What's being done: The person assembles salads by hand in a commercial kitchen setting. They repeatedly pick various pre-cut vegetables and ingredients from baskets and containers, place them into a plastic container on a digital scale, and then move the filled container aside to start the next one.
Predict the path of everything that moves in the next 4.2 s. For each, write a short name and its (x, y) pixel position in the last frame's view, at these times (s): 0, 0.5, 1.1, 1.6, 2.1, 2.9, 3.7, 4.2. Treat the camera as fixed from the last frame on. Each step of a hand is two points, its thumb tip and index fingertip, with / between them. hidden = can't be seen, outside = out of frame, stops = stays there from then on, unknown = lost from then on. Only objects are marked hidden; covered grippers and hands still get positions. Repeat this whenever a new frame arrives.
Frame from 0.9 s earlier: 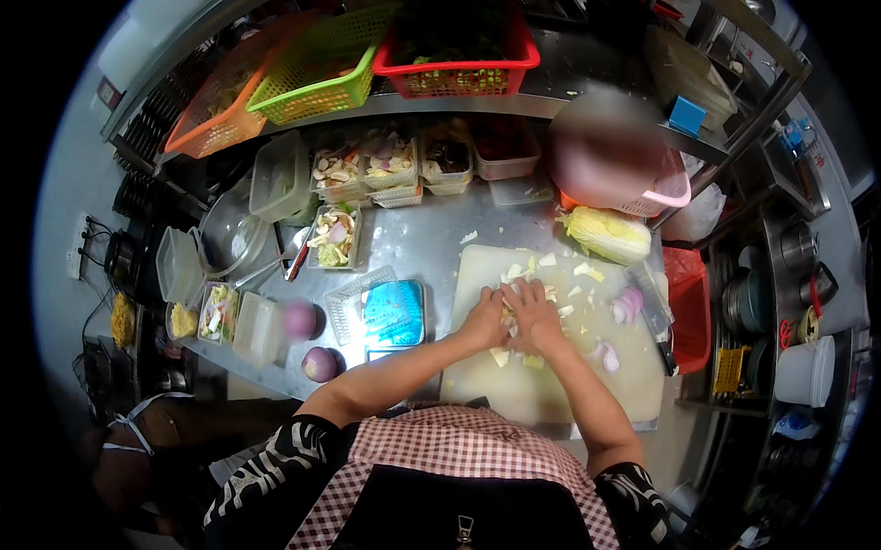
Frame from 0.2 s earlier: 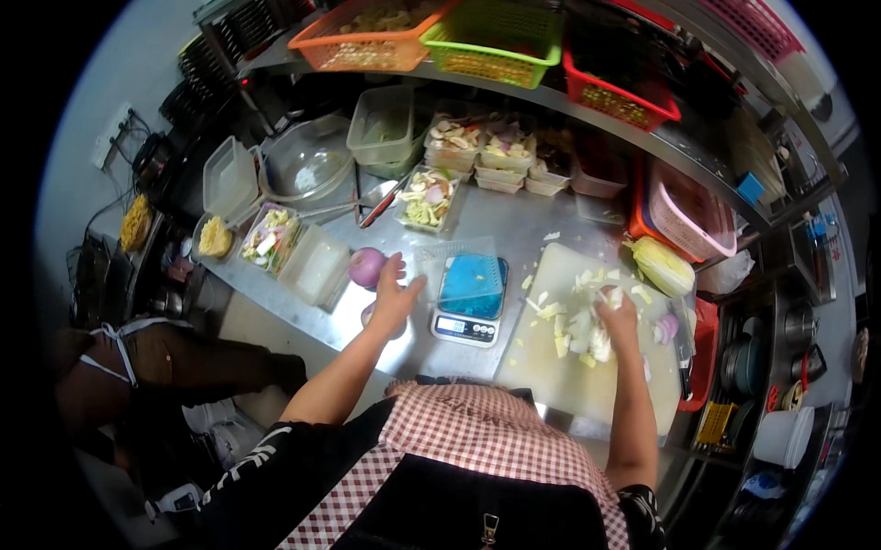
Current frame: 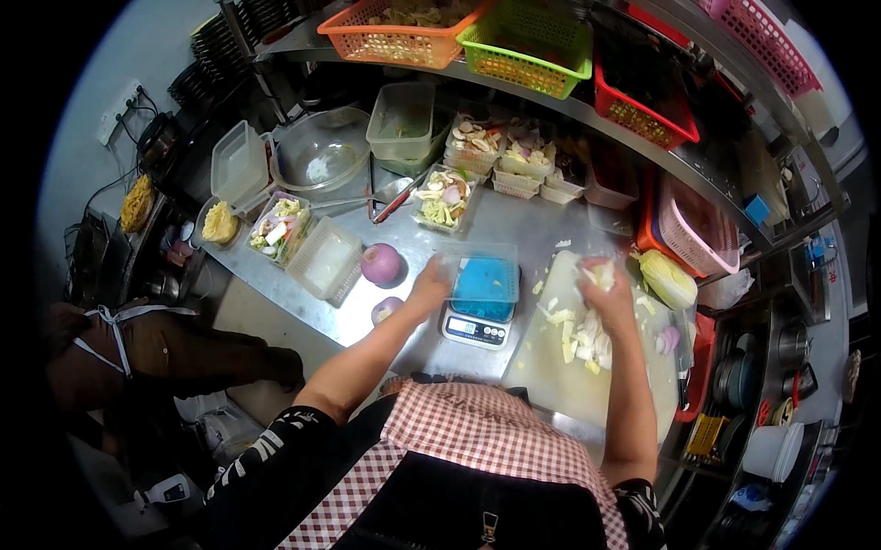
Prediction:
handful of chopped cabbage: (600, 275) (482, 272) stops
left hand: (450, 277)/(442, 254) (454, 281)/(451, 248) (421, 286)/(424, 252) (398, 279)/(402, 254) (405, 265)/(409, 254) (394, 262)/(398, 252) (411, 253)/(417, 245) (373, 265)/(377, 249)
right hand: (580, 284)/(582, 270) (543, 275)/(549, 253) (589, 320)/(594, 313) (516, 247)/(512, 237) (536, 251)/(536, 249) (712, 253)/(709, 253) (624, 108)/(622, 91) (657, 98)/(657, 90)

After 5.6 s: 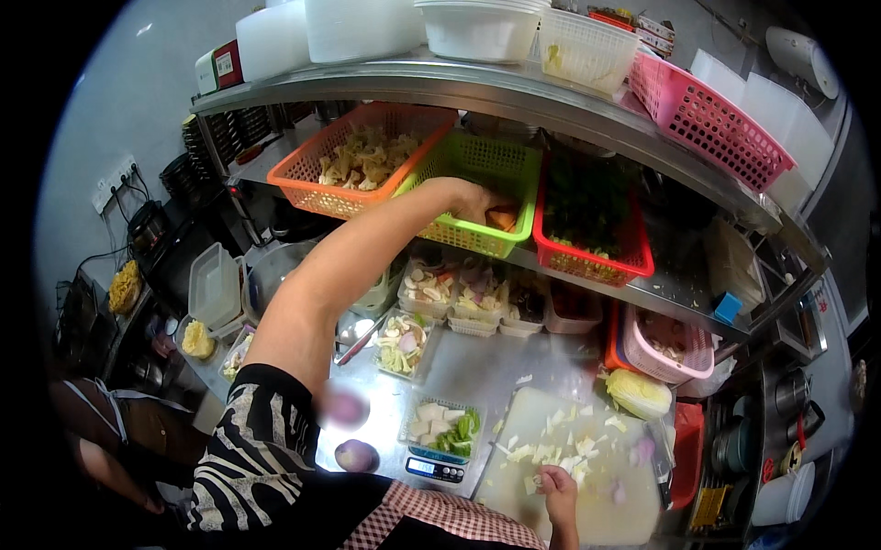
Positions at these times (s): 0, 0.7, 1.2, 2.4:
handful of carrot slices: (501, 217) (485, 264) (446, 422) (446, 422)
left hand: (491, 243)/(510, 205) (488, 274)/(492, 267) (402, 173)/(404, 162) (382, 160)/(388, 155)
right hand: (543, 475)/(540, 470) (546, 486)/(544, 480) (551, 495)/(548, 489) (539, 488)/(538, 482)

